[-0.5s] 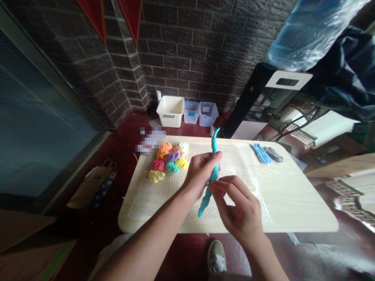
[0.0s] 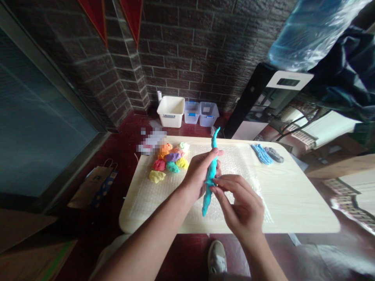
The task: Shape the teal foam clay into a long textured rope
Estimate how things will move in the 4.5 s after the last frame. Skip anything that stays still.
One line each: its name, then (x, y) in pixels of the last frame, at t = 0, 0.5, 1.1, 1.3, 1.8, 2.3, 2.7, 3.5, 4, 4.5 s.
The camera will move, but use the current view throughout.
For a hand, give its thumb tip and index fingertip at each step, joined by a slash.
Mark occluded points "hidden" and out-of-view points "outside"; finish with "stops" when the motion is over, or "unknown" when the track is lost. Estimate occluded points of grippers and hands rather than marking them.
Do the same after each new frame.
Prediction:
left hand: (222, 148)/(224, 154) (223, 149)/(225, 155) (224, 150)/(225, 156) (222, 149)/(224, 155) (220, 148)/(225, 153) (221, 149)/(226, 154) (224, 149)/(228, 156) (225, 154)/(230, 164) (226, 151)/(229, 157) (228, 152)/(228, 158)
right hand: (216, 188)/(213, 186) (218, 188)/(212, 185) (218, 188)/(213, 188) (217, 188)/(214, 185) (216, 188)/(211, 186) (217, 188)/(214, 185) (218, 188)/(214, 189) (221, 187)/(215, 185) stops

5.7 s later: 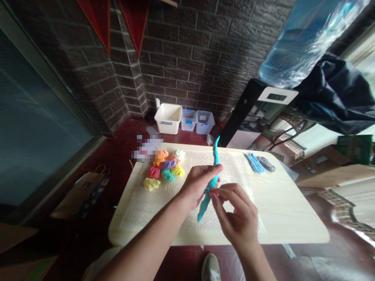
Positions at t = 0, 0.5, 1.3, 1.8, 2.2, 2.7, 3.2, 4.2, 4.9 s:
teal foam clay rope: (214, 180) (214, 180) (214, 181) (214, 181) (212, 181) (213, 182) (213, 181) (214, 190) (215, 190)
left hand: (223, 165)/(220, 179) (224, 165)/(224, 176) (224, 164)/(225, 173) (224, 165)/(226, 171) (223, 163)/(224, 169) (224, 165)/(225, 171) (220, 163)/(225, 167) (223, 163)/(227, 175) (222, 164)/(227, 175)
right hand: (215, 196)/(211, 194) (216, 196)/(211, 191) (217, 194)/(214, 195) (217, 195)/(213, 196) (217, 196)/(215, 195) (217, 195)/(213, 196) (219, 195)/(216, 193) (221, 195)/(219, 192) (222, 194)/(220, 194)

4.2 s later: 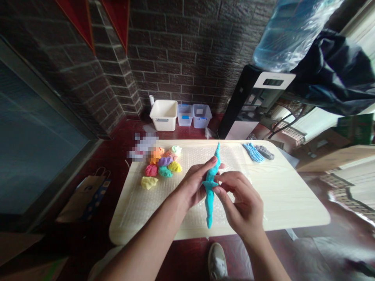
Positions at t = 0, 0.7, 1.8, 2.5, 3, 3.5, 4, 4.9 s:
teal foam clay rope: (210, 183) (211, 183) (211, 179) (213, 176) (213, 177) (214, 174) (217, 174) (220, 173)
left hand: (218, 155)/(223, 167) (217, 156)/(223, 167) (222, 159)/(220, 171) (220, 158)/(221, 170) (222, 157)/(221, 168) (218, 157)/(222, 165) (222, 159)/(223, 167) (224, 160)/(226, 169)

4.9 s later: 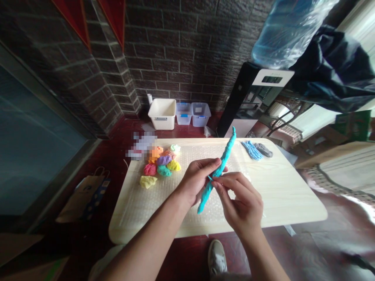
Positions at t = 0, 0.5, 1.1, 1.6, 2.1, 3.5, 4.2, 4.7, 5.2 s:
teal foam clay rope: (219, 171) (220, 170) (217, 170) (212, 171) stops
left hand: (223, 159)/(225, 167) (224, 159)/(224, 166) (221, 157)/(223, 165) (219, 153)/(220, 162) stops

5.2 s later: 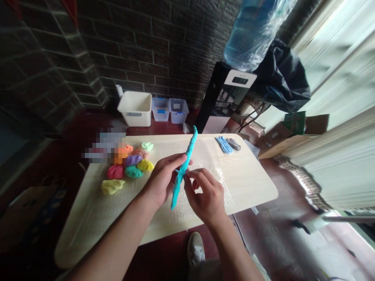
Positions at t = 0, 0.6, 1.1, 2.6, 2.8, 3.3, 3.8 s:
left hand: (189, 156)/(189, 159) (188, 155)/(190, 159) (192, 158)/(194, 162) (182, 157)/(191, 153) (185, 160)/(194, 154) (184, 159)/(194, 157) (183, 157)/(192, 155)

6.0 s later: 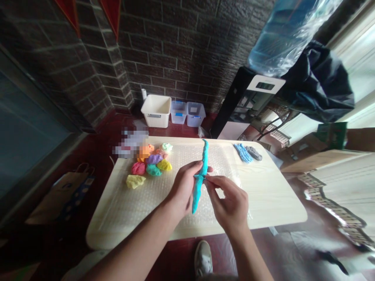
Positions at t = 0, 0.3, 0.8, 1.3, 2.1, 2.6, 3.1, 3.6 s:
left hand: (203, 161)/(209, 165) (202, 162)/(209, 164) (205, 168)/(211, 166) (203, 168)/(208, 167) (208, 163)/(209, 170) stops
right hand: (207, 184)/(203, 180) (205, 184)/(206, 175) (205, 184)/(204, 181) (202, 183)/(202, 181) (211, 181)/(209, 183) (209, 185)/(206, 183) (206, 186)/(206, 185) (210, 183)/(206, 188)

